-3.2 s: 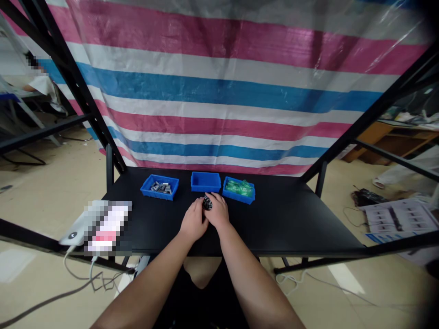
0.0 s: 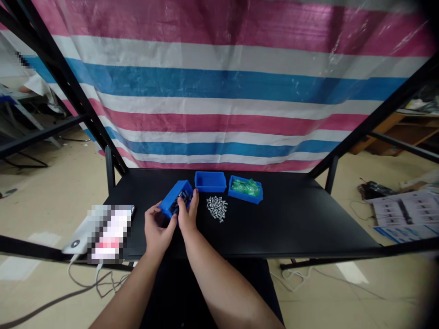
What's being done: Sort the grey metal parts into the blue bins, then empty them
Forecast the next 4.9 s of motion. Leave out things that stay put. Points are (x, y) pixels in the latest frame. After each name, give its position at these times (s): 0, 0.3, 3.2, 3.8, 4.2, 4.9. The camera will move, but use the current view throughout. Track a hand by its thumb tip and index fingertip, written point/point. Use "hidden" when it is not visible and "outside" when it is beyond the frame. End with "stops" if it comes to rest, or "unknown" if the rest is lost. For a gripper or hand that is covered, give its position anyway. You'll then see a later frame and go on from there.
left hand: (175, 216)/(163, 209) (177, 213)/(165, 200) (183, 212)/(170, 199) (180, 212)/(168, 200) (179, 212)/(168, 202) (175, 210)/(165, 201)
right hand: (180, 199)/(195, 189) (183, 199)/(194, 190) (184, 198)/(186, 192) (180, 201)/(183, 191) unknown

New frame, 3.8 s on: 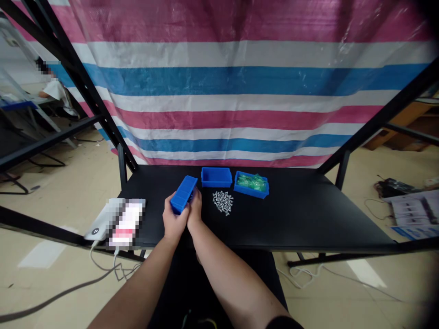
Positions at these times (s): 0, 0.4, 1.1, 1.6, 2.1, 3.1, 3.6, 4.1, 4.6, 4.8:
blue plastic bin: (184, 195) (184, 194) (181, 193) (179, 193) (179, 192) (178, 193) (178, 193) (174, 193) stops
left hand: (188, 205)/(176, 194) (187, 205)/(177, 196) (183, 203)/(173, 195) (182, 202)/(171, 194) (183, 201)/(170, 194) (180, 201)/(170, 195) (179, 201)/(169, 195) (176, 201)/(165, 195) stops

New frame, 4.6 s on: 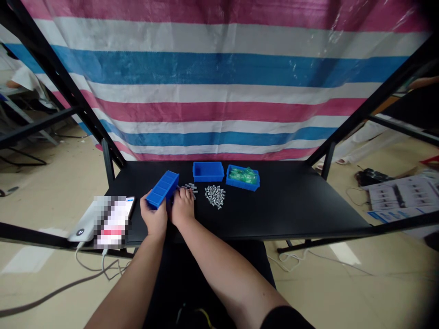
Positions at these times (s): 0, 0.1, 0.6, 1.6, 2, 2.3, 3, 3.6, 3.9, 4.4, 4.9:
blue plastic bin: (163, 189) (162, 189) (158, 189) (168, 177) (171, 173) (174, 173) stops
right hand: (170, 199)/(173, 194) (169, 199)/(173, 193) (170, 200)/(172, 194) (170, 201)/(172, 195) (170, 200)/(172, 194) (172, 198)/(173, 194) (216, 207)/(214, 202) (253, 184)/(255, 180) (250, 181)/(253, 175) stops

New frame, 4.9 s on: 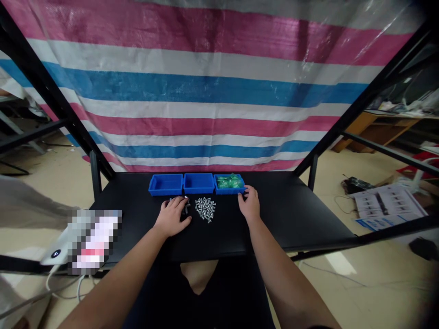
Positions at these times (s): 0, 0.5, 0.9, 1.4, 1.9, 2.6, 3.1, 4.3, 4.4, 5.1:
pile of grey metal cylinders: (182, 207) (181, 207) (181, 207) (176, 205) (173, 202) (165, 208) stops
left hand: (190, 216)/(189, 200) (193, 219)/(195, 201) (191, 212)/(192, 203) (187, 210)/(193, 203) (182, 210)/(187, 204) (181, 210)/(184, 203) (184, 210)/(184, 201) (184, 210)/(186, 208) (184, 209)/(186, 208) (194, 183)/(195, 182)
right hand: (241, 193)/(245, 187) (207, 219)/(211, 201) (196, 220)/(199, 198) (196, 208)/(194, 201) (206, 207)/(206, 198) (212, 206)/(208, 201) (211, 203)/(208, 203) (209, 186)/(207, 186) (211, 187)/(208, 187) (217, 203)/(213, 195)

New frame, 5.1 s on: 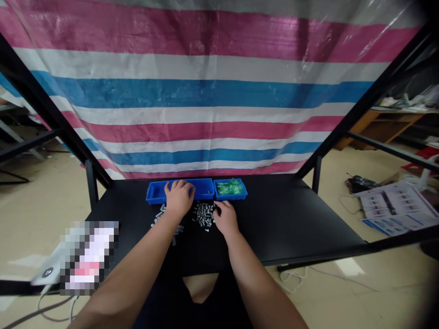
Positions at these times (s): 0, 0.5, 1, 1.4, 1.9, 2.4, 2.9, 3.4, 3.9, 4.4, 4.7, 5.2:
left hand: (193, 190)/(194, 189) (186, 200)/(188, 197) (187, 209)/(190, 207) (190, 206)/(191, 208) (193, 209)/(194, 210) (192, 192)/(193, 193) (189, 196)/(192, 193) (191, 196)/(190, 195) (191, 196)/(190, 195) (188, 195)/(189, 194) stops
right hand: (217, 210)/(213, 202) (216, 207)/(213, 204) (208, 191)/(209, 192) (214, 205)/(211, 202) (210, 209)/(204, 204) (213, 209)/(208, 206) (211, 204)/(207, 203) (208, 190)/(207, 187) (209, 191)/(208, 191) (212, 220)/(211, 209) (214, 214)/(212, 212) (214, 213)/(212, 208)

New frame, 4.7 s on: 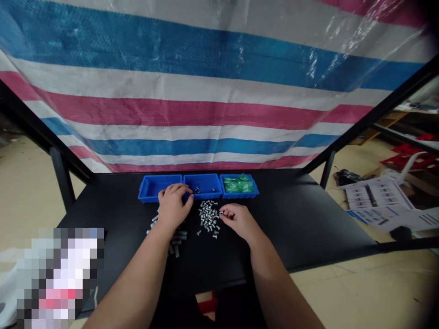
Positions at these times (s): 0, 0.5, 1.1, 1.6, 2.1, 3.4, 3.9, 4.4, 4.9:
blue plastic bin: (202, 186) (202, 186) (202, 186) (201, 182) (201, 181) (219, 211) (153, 217) (140, 222) (171, 197)
left hand: (191, 195)/(192, 193) (190, 195)/(192, 193) (191, 195)/(193, 193) (188, 192)/(191, 190) (186, 197)/(191, 193) (219, 247)/(226, 256) (146, 246)/(141, 254) (127, 256)/(109, 260) (156, 225)/(148, 225)
right hand: (222, 216)/(219, 214) (222, 215)/(218, 209) (221, 213)/(218, 211) (220, 209)/(221, 209) (229, 203)/(231, 197) (219, 207)/(212, 210) (209, 205)/(215, 214) (204, 208)/(205, 207) (207, 208)/(208, 210)

